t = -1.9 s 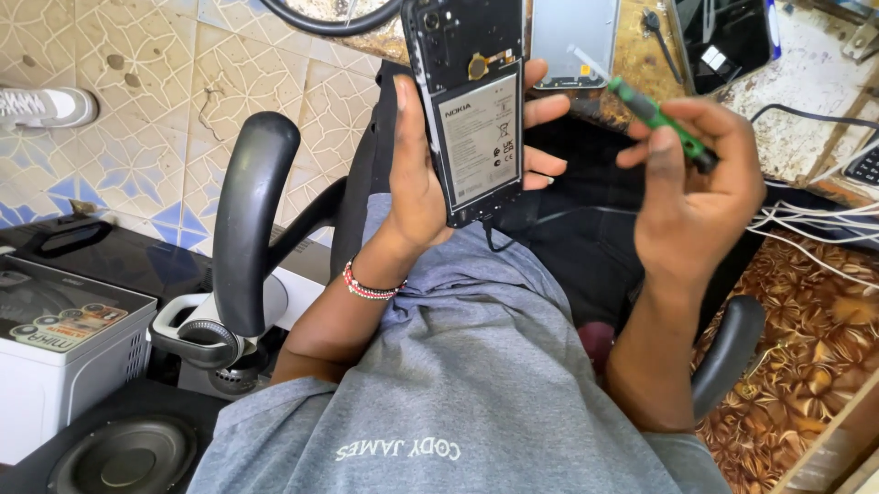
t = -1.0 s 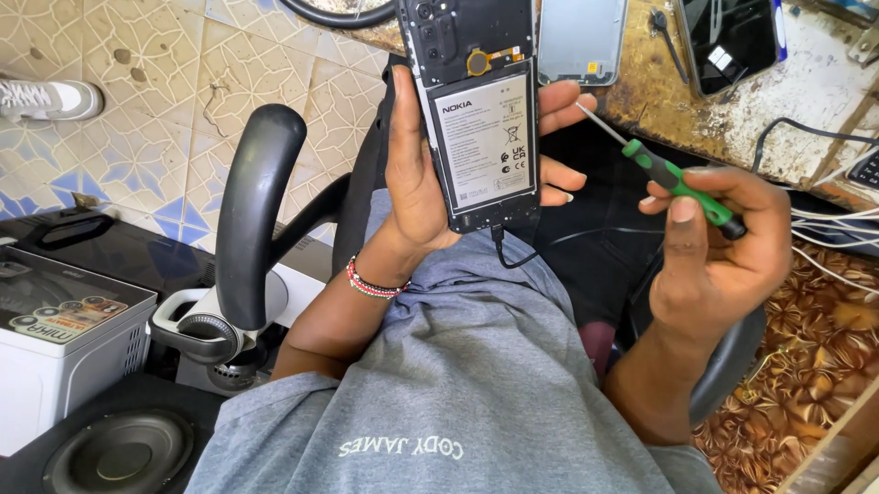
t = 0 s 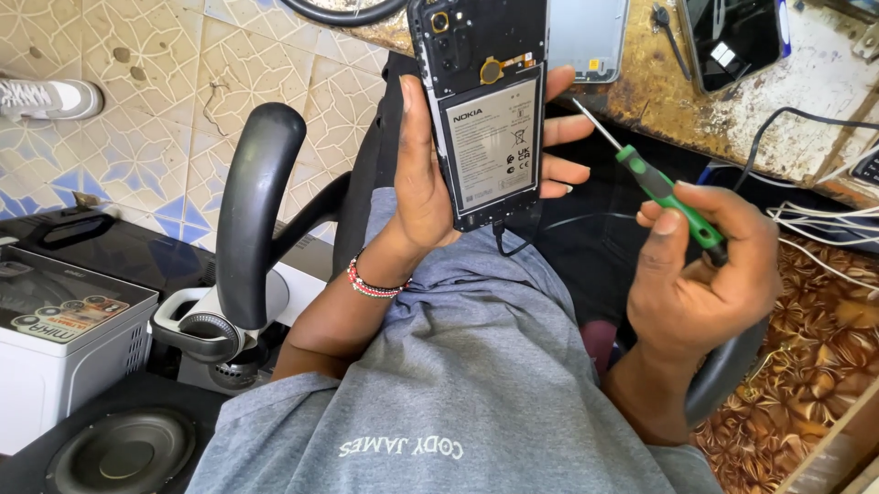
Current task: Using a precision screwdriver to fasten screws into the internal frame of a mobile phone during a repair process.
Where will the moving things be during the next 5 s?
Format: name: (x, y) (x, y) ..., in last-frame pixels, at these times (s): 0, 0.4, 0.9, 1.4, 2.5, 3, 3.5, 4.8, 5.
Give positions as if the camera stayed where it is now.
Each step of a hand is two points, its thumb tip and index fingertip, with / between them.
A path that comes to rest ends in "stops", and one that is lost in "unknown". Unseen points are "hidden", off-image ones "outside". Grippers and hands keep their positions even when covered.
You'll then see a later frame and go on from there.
black Nokia smartphone with exposed battery: (485, 104) (467, 95) (480, 100) (481, 99) (477, 97) (471, 94) (476, 97) (479, 91) (474, 89)
green and black precision screwdriver: (655, 184) (616, 246) (599, 233) (597, 235) (584, 229) (581, 232) (583, 227) (651, 155) (638, 193)
black charging cable: (534, 237) (526, 229) (517, 213) (520, 212) (517, 210) (514, 207) (516, 209) (537, 241) (543, 254)
left hand: (398, 85)/(567, 76) (380, 75)/(544, 55) (399, 89)/(540, 59) (403, 94)/(539, 60) (403, 94)/(535, 60) (395, 89)/(531, 56) (401, 91)/(533, 60) (402, 75)/(553, 67) (394, 66)/(559, 65)
right hand: (677, 207)/(692, 192) (634, 256)/(638, 247) (646, 236)/(637, 285) (621, 245)/(630, 236) (610, 246)/(610, 244) (586, 248)/(606, 230) (611, 234)/(612, 249) (668, 169)/(689, 156) (654, 208)/(674, 201)

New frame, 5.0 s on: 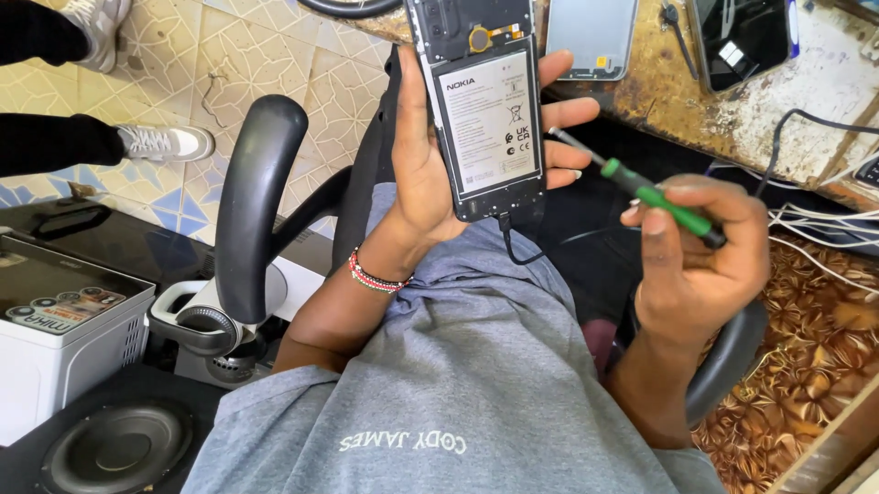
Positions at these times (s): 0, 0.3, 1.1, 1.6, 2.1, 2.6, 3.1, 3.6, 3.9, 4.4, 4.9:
black Nokia smartphone with exposed battery: (479, 82) (477, 78) (478, 77) (477, 78) (489, 88) (490, 96) (489, 99) (483, 94) (485, 94) (494, 100) (497, 95)
green and black precision screwdriver: (643, 191) (609, 230) (601, 225) (600, 225) (590, 239) (576, 233) (570, 239) (569, 238) (568, 237) (573, 243) (702, 123)
black charging cable: (545, 251) (548, 257) (547, 254) (543, 248) (529, 210) (518, 195) (521, 197) (526, 193) (528, 193) (529, 201) (523, 214)
left hand: (398, 57)/(565, 59) (395, 58)/(561, 54) (394, 56)/(561, 51) (395, 59)/(560, 52) (410, 82)/(554, 53) (413, 98)/(547, 62) (411, 101)/(549, 64) (413, 94)/(548, 60) (417, 93)/(549, 61) (427, 91)/(554, 70) (437, 76)/(549, 89)
right hand: (659, 206)/(679, 198) (632, 237)/(642, 231) (615, 230)/(630, 227) (617, 235)/(631, 232) (607, 255)/(617, 245) (619, 247)/(603, 278) (618, 251)/(598, 284) (587, 259)/(596, 245) (581, 257)/(594, 243) (575, 265)/(602, 236) (738, 166)/(736, 149)

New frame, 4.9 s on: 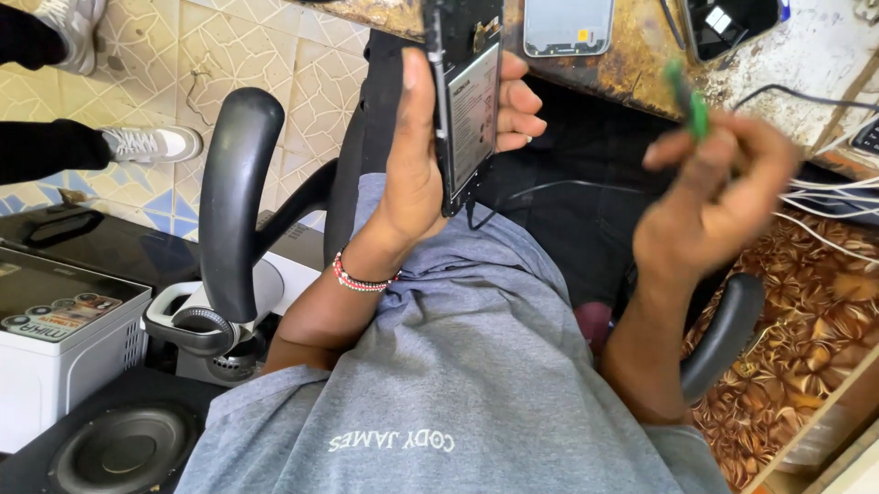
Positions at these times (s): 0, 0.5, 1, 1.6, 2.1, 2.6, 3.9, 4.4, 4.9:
black Nokia smartphone with exposed battery: (468, 80) (540, 84) (553, 105) (555, 106) (564, 104) (588, 108) (469, 118) (481, 131) (489, 130)
green and black precision screwdriver: (684, 96) (630, 13) (630, 13) (630, 13) (630, 13) hidden (727, 20) (621, 146) (627, 145)
black charging cable: (504, 203) (516, 235) (527, 256) (532, 260) (521, 255) hidden (521, 232) (525, 238) (527, 228)
left hand: (403, 63)/(523, 70) (563, 147)/(529, 79) (570, 179)/(545, 93) (573, 182)/(551, 95) (578, 188)/(533, 91) (558, 199)/(535, 87) (383, 40)/(532, 67) (390, 43)/(555, 90) (410, 53)/(565, 86)
right hand: (724, 140)/(722, 122) (626, 103)/(605, 96) (603, 141)/(600, 145) (605, 147)/(604, 146) (620, 147)/(611, 140) (649, 139)/(640, 128) (728, 90)/(750, 45) (635, 174)/(665, 167) (639, 143)/(670, 145)

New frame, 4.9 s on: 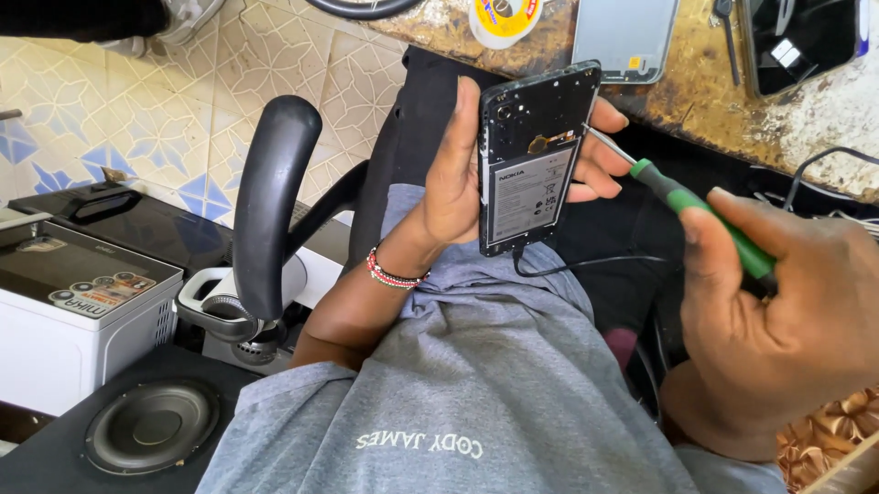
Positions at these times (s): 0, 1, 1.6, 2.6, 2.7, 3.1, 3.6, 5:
black Nokia smartphone with exposed battery: (533, 165) (524, 138) (529, 137) (522, 134) (527, 129) (549, 116) (551, 116) (537, 127)
green and black precision screwdriver: (680, 199) (670, 143) (670, 140) (686, 137) (715, 122) (703, 140) (679, 144) (683, 133)
black charging cable: (563, 268) (565, 257) (570, 254) (572, 251) (576, 246) (580, 243) (577, 235) (578, 235)
left hand: (460, 84)/(617, 124) (456, 74)/(592, 88) (466, 72)/(597, 88) (454, 60)/(589, 59) (454, 52)/(582, 36) (487, 23)/(633, 47) (492, 30)/(632, 46) (484, 36)/(614, 36)
right hand: (691, 193)/(723, 195) (697, 158)/(733, 148) (711, 163)/(735, 160) (716, 147)/(724, 147) (738, 135)/(750, 130) (741, 156)/(744, 157) (712, 159)/(715, 159) (699, 170)/(722, 147)

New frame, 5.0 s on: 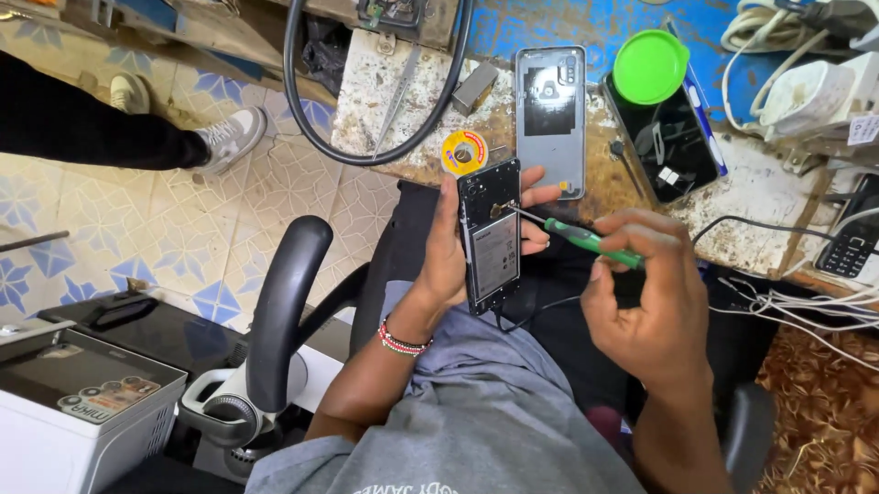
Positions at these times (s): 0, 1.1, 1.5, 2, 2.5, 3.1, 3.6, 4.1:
black Nokia smartphone with exposed battery: (492, 236) (497, 231) (494, 232) (494, 233) (489, 229) (510, 210) (510, 215) (505, 250)
green and black precision screwdriver: (581, 237) (583, 229) (574, 231) (579, 234) (609, 221) (564, 235) (566, 239) (592, 263)
left hand: (446, 180)/(540, 174) (458, 166)/(546, 165) (455, 168)/(542, 165) (455, 170)/(543, 169) (434, 163)/(533, 157) (462, 139)/(559, 149) (471, 148)/(560, 154) (503, 187)/(554, 173)
right hand: (604, 262)/(612, 246) (610, 234)/(620, 212) (594, 255)/(600, 230) (611, 229)/(606, 215) (630, 230)/(633, 223) (596, 249)/(597, 241) (596, 252)/(595, 242) (617, 251)/(620, 286)

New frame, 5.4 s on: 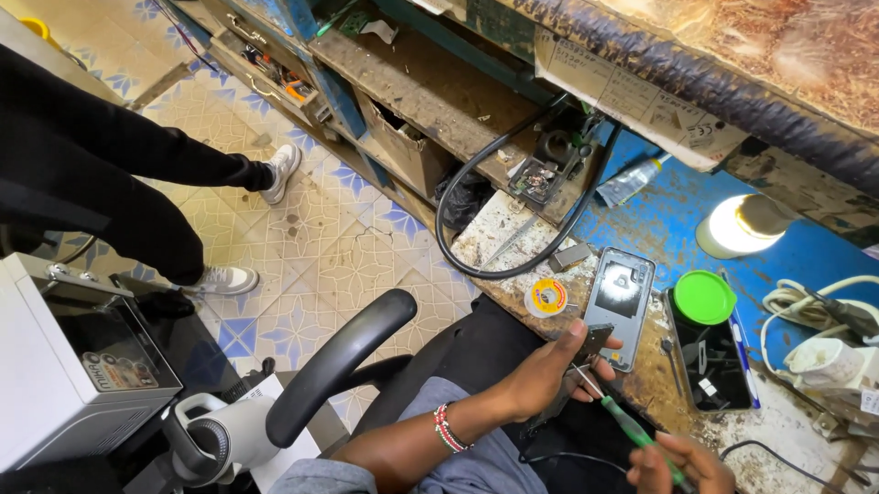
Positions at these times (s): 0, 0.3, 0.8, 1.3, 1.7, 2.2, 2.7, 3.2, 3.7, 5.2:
black Nokia smartphone with exposed battery: (574, 373) (570, 365) (556, 373) (556, 370) (560, 354) (571, 351) (569, 357) (566, 373) (557, 373) (546, 373)
green and black precision screwdriver: (632, 429) (637, 401) (628, 408) (624, 410) (617, 378) (656, 373) (616, 382) (628, 398) (609, 398) (607, 404)
black charging cable: (563, 454) (562, 452) (560, 448) (570, 448) (569, 439) (583, 443) (573, 444) (563, 448) (552, 454) (539, 465)
left hand: (576, 321)/(619, 348) (571, 309)/(613, 334) (561, 303)/(604, 337) (553, 305)/(604, 335) (551, 289)/(604, 322) (552, 286)/(623, 329) (559, 294)/(620, 325) (570, 310)/(623, 337) (561, 307)/(618, 345) (556, 310)/(604, 336)
right hand: (648, 446)/(657, 435) (688, 402)/(662, 402) (641, 431)/(658, 415) (666, 425)/(645, 411) (644, 393)/(642, 384) (670, 385)/(674, 383) (636, 401)/(637, 398) (663, 406)/(643, 440) (637, 429)/(613, 426) (632, 424)/(642, 405)

